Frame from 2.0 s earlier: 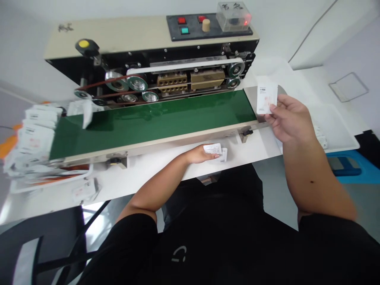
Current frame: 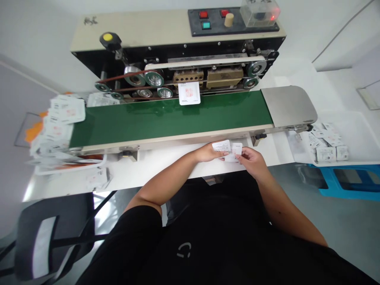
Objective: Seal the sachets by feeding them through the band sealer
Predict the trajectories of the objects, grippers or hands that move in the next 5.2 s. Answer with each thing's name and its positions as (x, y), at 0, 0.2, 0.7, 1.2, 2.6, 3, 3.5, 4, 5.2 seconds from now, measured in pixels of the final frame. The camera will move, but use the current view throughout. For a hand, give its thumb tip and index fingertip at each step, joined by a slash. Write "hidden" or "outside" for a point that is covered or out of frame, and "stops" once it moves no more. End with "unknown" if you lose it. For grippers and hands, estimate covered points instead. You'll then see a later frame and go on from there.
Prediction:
white sachet with red stamp: (236, 150) (239, 150) (251, 147) (259, 146) (283, 112) (279, 83) (251, 85) (90, 107) (90, 107)
right hand: (235, 155)/(235, 154) (240, 154)/(240, 153) (251, 150)/(253, 145) (257, 148)/(265, 143) (281, 119)/(286, 123) (278, 91)/(286, 97) (253, 88)/(260, 91) (243, 147)/(243, 146) (236, 159)/(237, 159)

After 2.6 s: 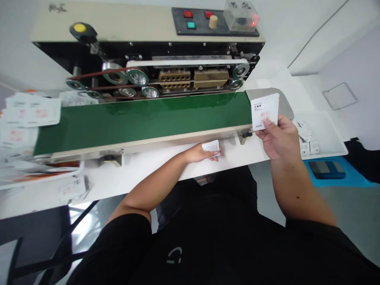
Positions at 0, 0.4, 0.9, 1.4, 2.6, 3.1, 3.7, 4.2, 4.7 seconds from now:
white sachet with red stamp: (265, 112) (261, 85) (236, 86) (60, 108) stops
white sachet with red stamp: hidden hidden hidden hidden (227, 151) (281, 93) (248, 83) (96, 118) (96, 118)
right hand: (264, 118)/(268, 122) (261, 93)/(267, 98) (239, 89)/(245, 93) (232, 146)/(231, 145) (226, 158)/(226, 158) (272, 99)/(271, 108) (251, 86)/(256, 91) (274, 95)/(275, 95) (297, 140)/(304, 130)

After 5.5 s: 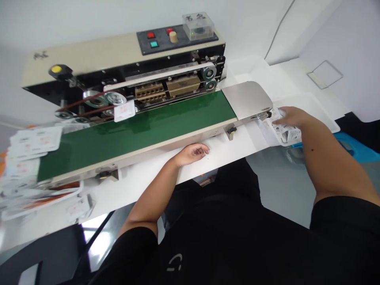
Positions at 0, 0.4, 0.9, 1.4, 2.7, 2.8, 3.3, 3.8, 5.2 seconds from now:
small stack of white sachets: hidden hidden (298, 115) (235, 157) (200, 156) stops
white sachet with red stamp: hidden hidden hidden hidden (241, 104) (239, 92) (221, 86) (57, 140) (57, 140)
left hand: (207, 155)/(208, 151) (206, 155)/(208, 151) (211, 158)/(211, 154) (237, 158)/(231, 156) (200, 158)/(197, 154) (200, 158)/(197, 155) (202, 159)/(199, 155) (201, 159)/(199, 154) (203, 158)/(203, 155)

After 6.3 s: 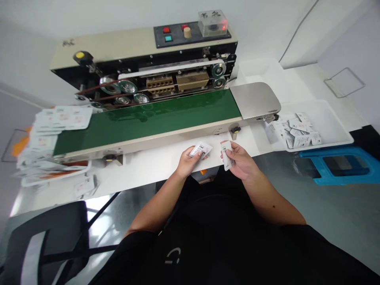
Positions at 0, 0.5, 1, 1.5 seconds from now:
white sachet with red stamp: (226, 154) (231, 124) (237, 82) (214, 87)
right hand: (223, 151)/(223, 144) (229, 127)/(229, 123) (240, 84)/(237, 84) (215, 82)/(218, 88)

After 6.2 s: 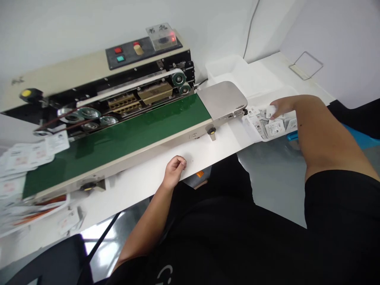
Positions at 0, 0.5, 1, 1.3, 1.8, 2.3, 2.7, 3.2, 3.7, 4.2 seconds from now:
bunch of white sachets: hidden (276, 104) (281, 96) (233, 144) (212, 162) (199, 167) (184, 165) (175, 162) stops
white sachet with red stamp: hidden hidden hidden hidden hidden hidden (196, 166) (184, 94) (168, 99) (9, 167)
left hand: (185, 161)/(184, 164) (185, 161)/(184, 164) (188, 163)/(187, 166) (214, 169)/(207, 153) (212, 169)/(203, 152) (199, 171)/(193, 164) (182, 168)/(180, 163) (173, 167)/(170, 162) stops

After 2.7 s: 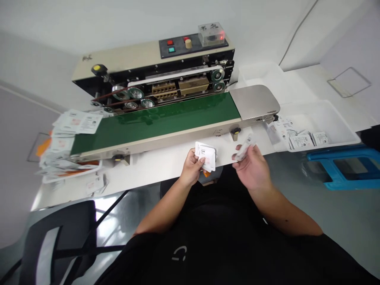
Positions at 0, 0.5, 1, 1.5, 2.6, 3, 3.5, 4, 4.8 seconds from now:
bunch of white sachets: (205, 156) (196, 152) (197, 153) (196, 152) (196, 150) stops
white sachet with red stamp: (244, 149) (236, 84) (213, 88) (90, 118) stops
white sachet with red stamp: hidden hidden hidden hidden (234, 97) (231, 87) (212, 91) (191, 96) (191, 96)
white sachet with black print: hidden hidden hidden hidden hidden hidden hidden (200, 153) (229, 114)
left hand: (204, 158)/(200, 154) (195, 155)/(191, 151) (194, 156)/(191, 152) (194, 155)/(191, 151) (195, 152)/(193, 148) (196, 153)/(193, 148) (196, 153)/(193, 148) (196, 153)/(192, 148) (195, 152)/(190, 154)
right hand: (249, 144)/(245, 146) (240, 90)/(243, 93) (221, 91)/(224, 92) (218, 127)/(219, 127) (238, 101)/(239, 104) (235, 89)/(236, 91) (218, 90)/(220, 92) (200, 157)/(203, 155) (229, 120)/(230, 116)

